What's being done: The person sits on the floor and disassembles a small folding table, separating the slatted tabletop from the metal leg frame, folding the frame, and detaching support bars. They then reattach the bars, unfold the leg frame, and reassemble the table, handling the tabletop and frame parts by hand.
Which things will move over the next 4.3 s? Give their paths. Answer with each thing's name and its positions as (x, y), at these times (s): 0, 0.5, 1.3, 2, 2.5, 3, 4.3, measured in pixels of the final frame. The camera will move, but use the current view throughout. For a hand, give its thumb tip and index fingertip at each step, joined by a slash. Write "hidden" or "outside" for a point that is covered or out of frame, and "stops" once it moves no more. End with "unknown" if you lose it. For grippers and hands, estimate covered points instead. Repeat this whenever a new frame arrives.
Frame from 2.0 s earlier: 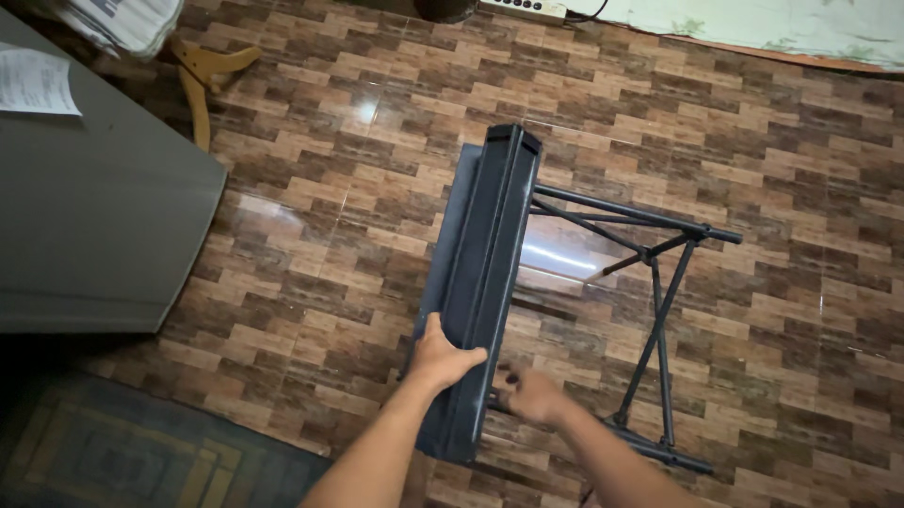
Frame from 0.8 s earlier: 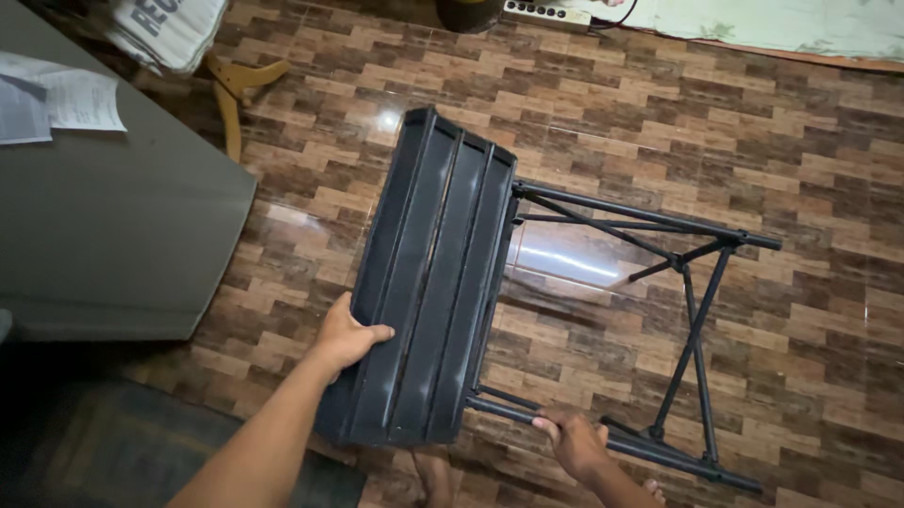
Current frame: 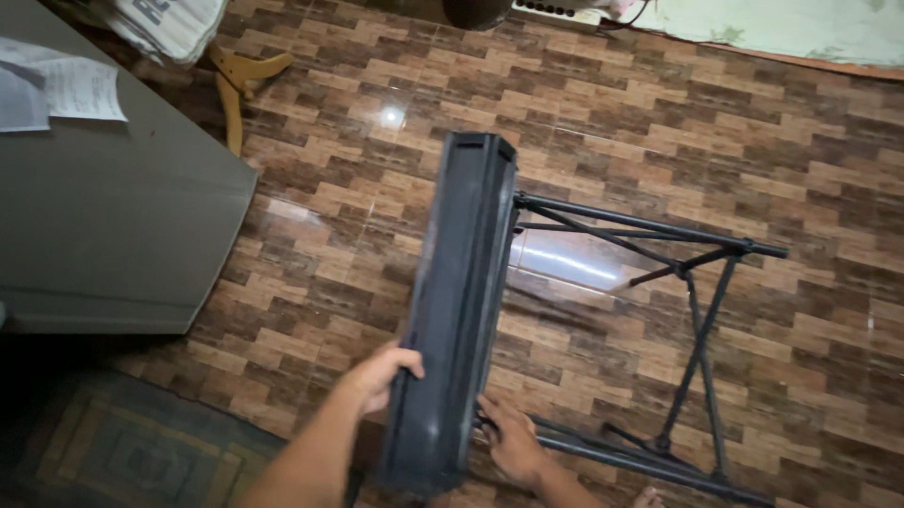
black slatted tabletop: (452, 310) (479, 304) (479, 298) (491, 290) (483, 291) (465, 315) (423, 254)
left hand: (419, 370)/(434, 354) (476, 355)/(417, 341) (497, 393)/(435, 330) (489, 387)/(443, 315) (475, 381)/(442, 319) (465, 371)/(458, 357) (417, 324)/(401, 288)
right hand: (490, 429)/(480, 400) (484, 433)/(477, 406) (505, 444)/(498, 401) (515, 436)/(493, 398) (497, 407)/(497, 370) (511, 408)/(509, 397) (462, 243)/(464, 226)

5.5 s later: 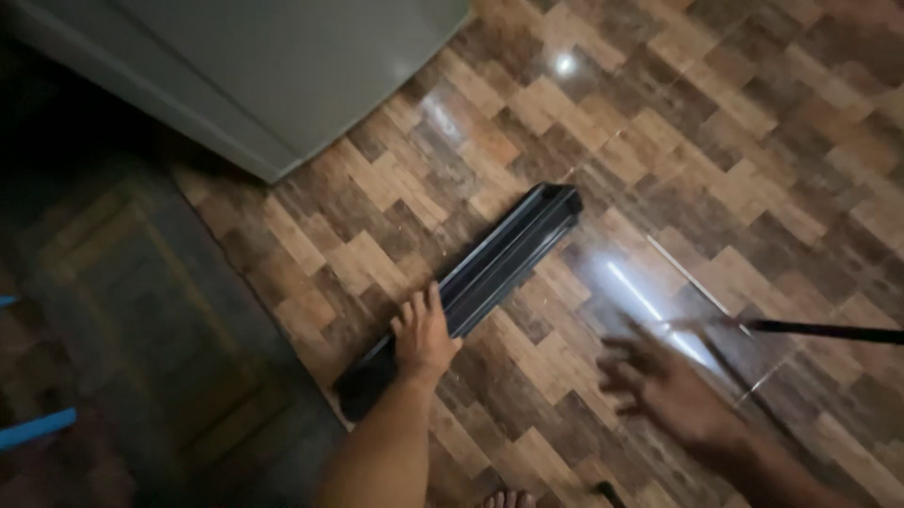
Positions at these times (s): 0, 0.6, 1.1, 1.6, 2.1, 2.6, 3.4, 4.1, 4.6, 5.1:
black slatted tabletop: (463, 294) (485, 295) (488, 322) stops
left hand: (461, 339)/(432, 283) (464, 340)/(439, 299) (792, 430)/(786, 385) outside outside outside outside outside outside outside
right hand: (609, 357)/(615, 325) (621, 295)/(608, 276) outside outside outside outside outside outside outside outside

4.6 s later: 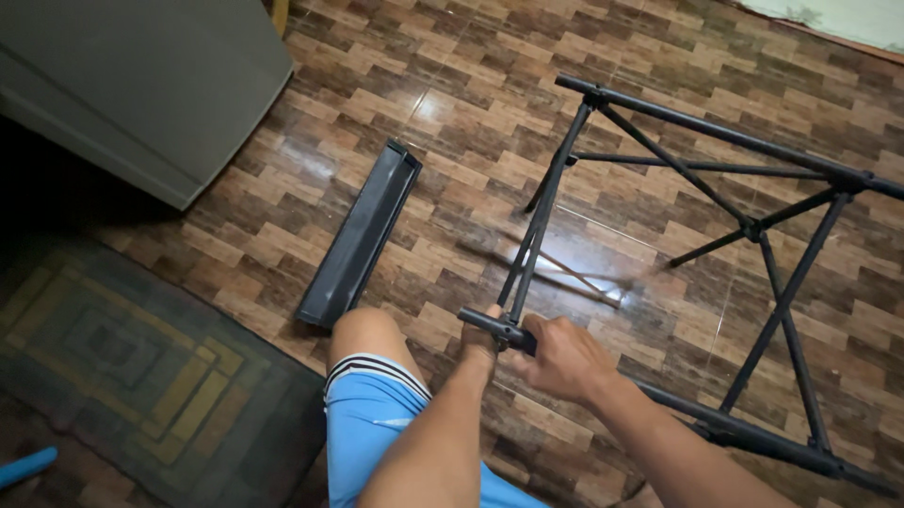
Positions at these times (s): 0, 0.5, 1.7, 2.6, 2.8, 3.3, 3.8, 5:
black support bar: (678, 404) (691, 387) (622, 375) (601, 372) (604, 372) (604, 370) (612, 375) (595, 384)
left hand: (501, 300)/(506, 312) (493, 295)/(506, 311) (464, 287)/(474, 299) (458, 293)/(472, 321) (460, 292)/(478, 318) (455, 296)/(455, 314) (657, 474)/(688, 429) (696, 433)/(704, 421)
right hand: (517, 356)/(531, 341) (538, 330)/(549, 319) (717, 429)/(718, 398) (774, 456)/(794, 475) (769, 454)/(789, 467) (769, 467)/(779, 460) (755, 454)/(767, 409) (700, 440)/(729, 434)

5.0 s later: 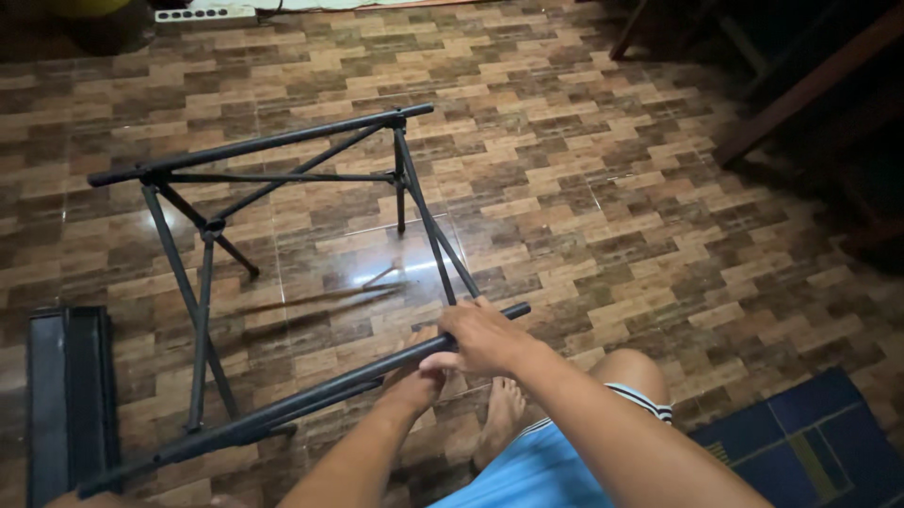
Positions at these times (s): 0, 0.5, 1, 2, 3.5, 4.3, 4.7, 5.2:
black support bar: (318, 392) (289, 384) (258, 336) outside (100, 448) outside stops
black support bar: (268, 143) (268, 143) (268, 143) (268, 143) (268, 143) (268, 143) (281, 134) (292, 134)
left hand: (445, 352)/(447, 338) (446, 365)/(444, 357) (456, 353)/(445, 337) outside (170, 476)/(173, 481) (183, 194)/(190, 198) (208, 195)/(205, 196) (209, 192)/(216, 194)
right hand: (430, 362)/(451, 339) (427, 357)/(435, 343) (439, 275)/(483, 261) (87, 270)/(10, 238) outside (239, 141)/(234, 131) (194, 174)/(181, 157) (140, 197)/(163, 183)

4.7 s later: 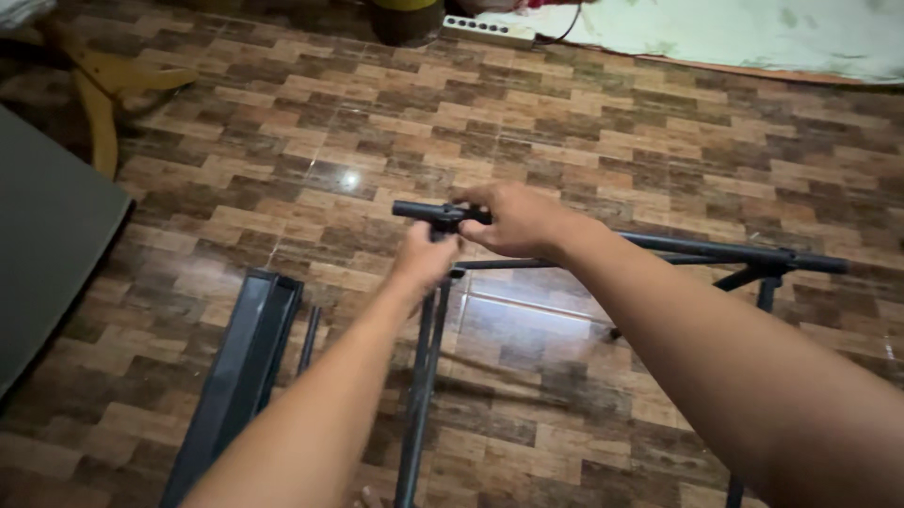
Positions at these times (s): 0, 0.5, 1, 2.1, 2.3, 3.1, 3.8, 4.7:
black support bar: (621, 240) (634, 239) (626, 234) (628, 130) (632, 204) (641, 240) (579, 241) (598, 249)
left hand: (457, 237)/(450, 233) (459, 234)/(461, 236) (472, 238)/(472, 244) (406, 241)/(400, 240) (424, 260)/(423, 257) (442, 175)/(444, 185) (437, 184)/(437, 199) (456, 195)/(452, 217)
right hand: (469, 224)/(459, 197) (402, 222)/(424, 210) (420, 228)/(437, 217) (344, 74)/(377, 65) (349, 157)/(377, 147) (578, 247)/(574, 225) (752, 295)/(762, 311) (768, 325)/(791, 311)

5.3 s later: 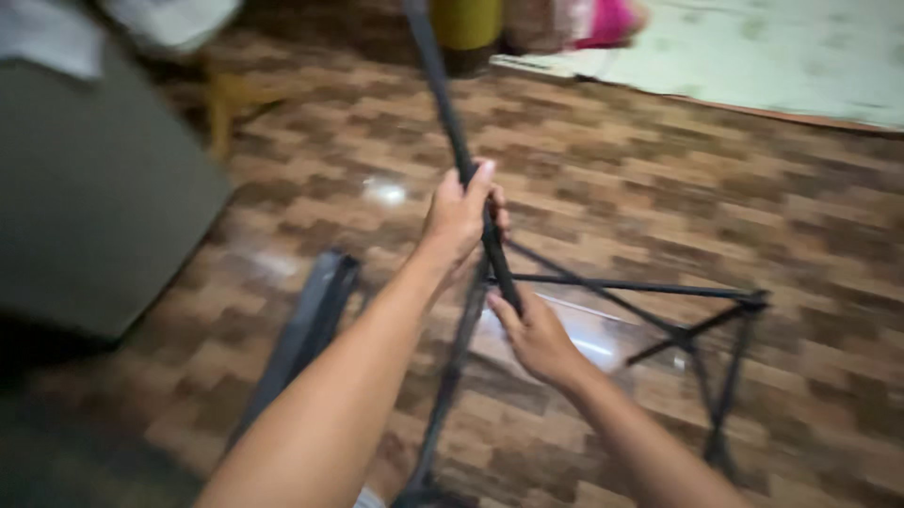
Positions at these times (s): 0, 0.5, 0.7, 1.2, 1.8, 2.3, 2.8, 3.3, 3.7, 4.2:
black support bar: (459, 148) (343, 165) (334, 243) (359, 359) (368, 384) (363, 384) (354, 370) stops
left hand: (495, 159)/(492, 166) (315, 239)/(311, 245) (316, 306)/(313, 301) (356, 390)/(348, 379) (367, 405)/(360, 399) (359, 406)/(355, 404) (350, 317)/(361, 310) (461, 341)/(464, 334) (473, 398)/(463, 395) (465, 405)/(453, 401)
right hand: (496, 305)/(502, 312) (365, 223)/(361, 211) (408, 269)/(404, 260) (378, 322)/(383, 317) (375, 321)/(377, 316) (365, 320)/(365, 319) (485, 291)/(463, 285) (557, 374)/(537, 362) (500, 418)/(490, 409) (494, 406)/(482, 395)

